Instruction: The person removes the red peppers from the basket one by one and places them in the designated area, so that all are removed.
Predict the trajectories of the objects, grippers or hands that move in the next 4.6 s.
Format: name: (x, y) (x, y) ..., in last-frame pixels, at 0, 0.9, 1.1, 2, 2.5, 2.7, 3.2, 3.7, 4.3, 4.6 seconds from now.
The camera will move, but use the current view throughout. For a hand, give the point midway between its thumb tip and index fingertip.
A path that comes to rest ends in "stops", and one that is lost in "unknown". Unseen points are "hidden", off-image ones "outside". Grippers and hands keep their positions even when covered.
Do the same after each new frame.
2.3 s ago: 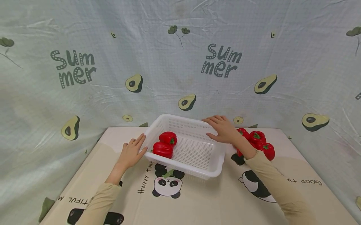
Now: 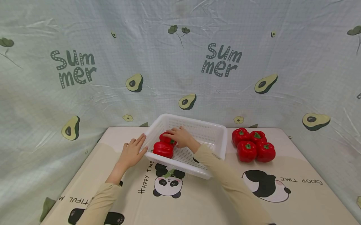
red bell pepper: (168, 138) (174, 142) (175, 142) (177, 145) (178, 144) (179, 145) (179, 145) (182, 144) (185, 146) (189, 148)
right hand: (168, 141) (171, 141) (172, 142) (175, 144) (174, 145) (175, 145) (175, 145) (177, 145) (181, 148) (184, 150)

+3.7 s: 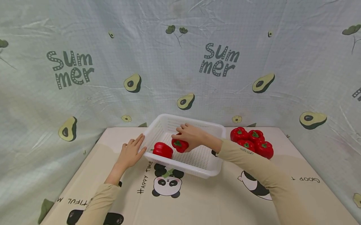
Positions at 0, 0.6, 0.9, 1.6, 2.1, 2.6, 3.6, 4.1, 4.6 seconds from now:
red bell pepper: (180, 144) (184, 146) (187, 148) (200, 150) (210, 151) (223, 157) (251, 163) stops
right hand: (176, 145) (179, 148) (182, 150) (193, 153) (204, 154) (217, 159) (245, 166) stops

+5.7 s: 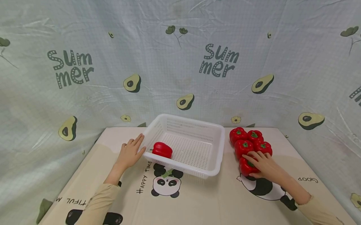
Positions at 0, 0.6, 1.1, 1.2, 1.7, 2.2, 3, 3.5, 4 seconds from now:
right hand: (244, 167) (245, 166) (244, 166) (243, 165) (237, 158) (225, 150) (200, 141) (183, 135) (172, 134)

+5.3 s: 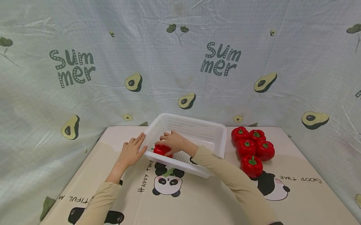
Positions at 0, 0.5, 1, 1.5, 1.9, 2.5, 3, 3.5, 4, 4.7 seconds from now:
red bell pepper: (163, 149) (166, 149) (172, 150) (173, 150) (175, 148) (177, 147) (182, 146) (189, 145) (198, 145) (219, 151)
right hand: (157, 150) (158, 151) (163, 150) (164, 151) (166, 149) (169, 149) (175, 151) (181, 150) (190, 149) (211, 153)

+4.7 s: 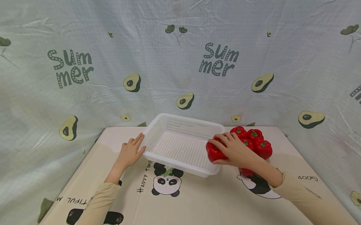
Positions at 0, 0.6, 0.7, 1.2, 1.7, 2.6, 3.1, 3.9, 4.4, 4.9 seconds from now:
red bell pepper: (218, 151) (238, 155) (242, 156) (261, 156) (272, 157) (273, 161) (272, 163) stops
right hand: (210, 153) (232, 157) (236, 157) (256, 158) (266, 159) (269, 162) (267, 164) (265, 165) stops

